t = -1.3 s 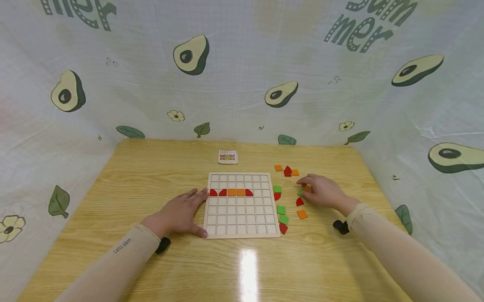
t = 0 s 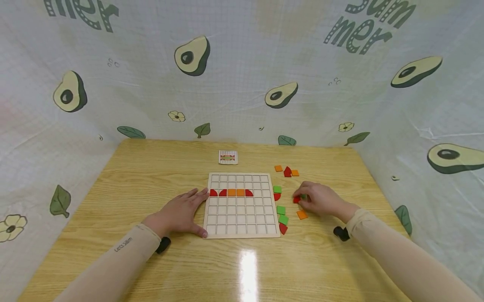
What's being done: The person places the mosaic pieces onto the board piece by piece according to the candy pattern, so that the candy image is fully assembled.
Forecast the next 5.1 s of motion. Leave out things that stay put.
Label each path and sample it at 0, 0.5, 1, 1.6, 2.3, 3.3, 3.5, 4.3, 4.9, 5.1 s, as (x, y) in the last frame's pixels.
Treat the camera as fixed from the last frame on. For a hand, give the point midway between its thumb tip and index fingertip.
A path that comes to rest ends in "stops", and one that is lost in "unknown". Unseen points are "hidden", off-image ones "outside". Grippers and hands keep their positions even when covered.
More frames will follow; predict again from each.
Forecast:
red quarter-circle mosaic piece: (296, 200) (288, 192) (266, 191) (258, 193) stops
right hand: (300, 202) (290, 194) (268, 192) (259, 195) (258, 195) (294, 185) (306, 185) (309, 190) stops

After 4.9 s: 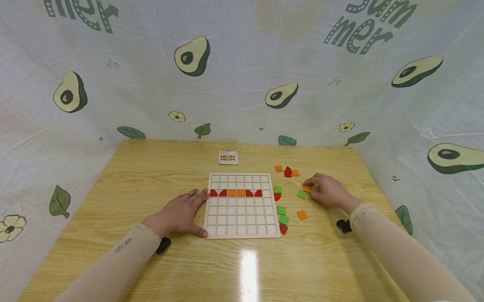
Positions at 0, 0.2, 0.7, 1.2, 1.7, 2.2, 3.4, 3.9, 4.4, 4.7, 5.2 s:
orange square mosaic piece: (306, 189) (306, 187) (287, 183) (251, 185) (221, 200) (214, 201) stops
right hand: (310, 191) (311, 189) (289, 185) (251, 188) (220, 201) (212, 203) (212, 202) (215, 201) (282, 190) (302, 196) (304, 197)

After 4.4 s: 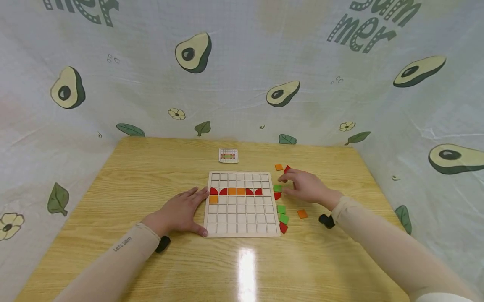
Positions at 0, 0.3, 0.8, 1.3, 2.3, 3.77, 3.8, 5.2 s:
green square mosaic piece: (302, 194) (302, 194) (302, 193) (302, 194) (277, 184) (223, 200) stops
right hand: (282, 188) (303, 195) (304, 196) (305, 196) (279, 186) (221, 201) (221, 202) (282, 190)

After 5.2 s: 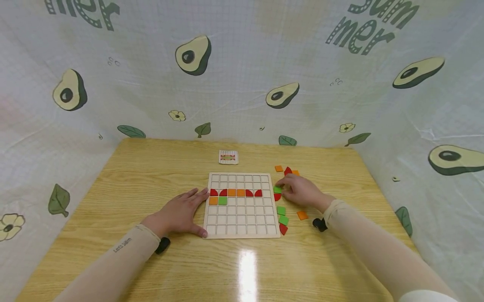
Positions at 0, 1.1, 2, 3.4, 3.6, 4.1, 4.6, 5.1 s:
green square mosaic piece: (278, 190) (279, 190) (287, 188) (232, 200) stops
right hand: (281, 191) (282, 192) (290, 189) (233, 201) (231, 202) (231, 203) (269, 199) (283, 211)

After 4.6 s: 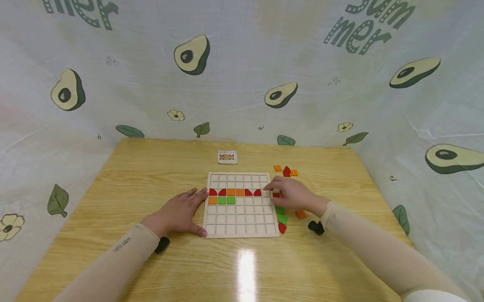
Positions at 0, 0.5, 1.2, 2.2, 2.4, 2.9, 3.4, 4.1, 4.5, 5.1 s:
green square mosaic piece: (280, 211) (280, 209) (282, 206) (268, 196) (255, 195) (240, 199) stops
right hand: (268, 198) (283, 210) (285, 208) (269, 198) (256, 198) (240, 201) (241, 202) (283, 215) (285, 222) (286, 219)

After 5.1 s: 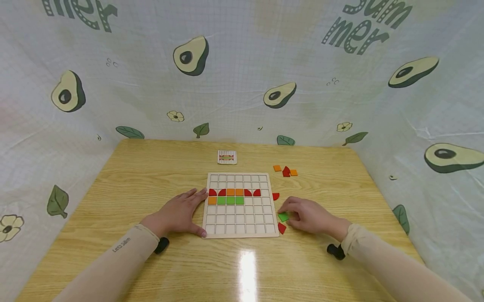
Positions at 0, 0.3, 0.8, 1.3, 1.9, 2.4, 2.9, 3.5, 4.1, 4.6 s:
green square mosaic piece: (284, 217) (284, 217) (290, 206) (274, 196) (248, 200) stops
orange square mosaic piece: (300, 215) (300, 215) (300, 215) (300, 215) (300, 215) (300, 215) (300, 214) (299, 211) (299, 206) (295, 202)
right hand: (286, 219) (286, 220) (292, 208) (275, 198) (249, 203) (269, 201) (301, 216) (301, 214) (301, 209) (296, 204)

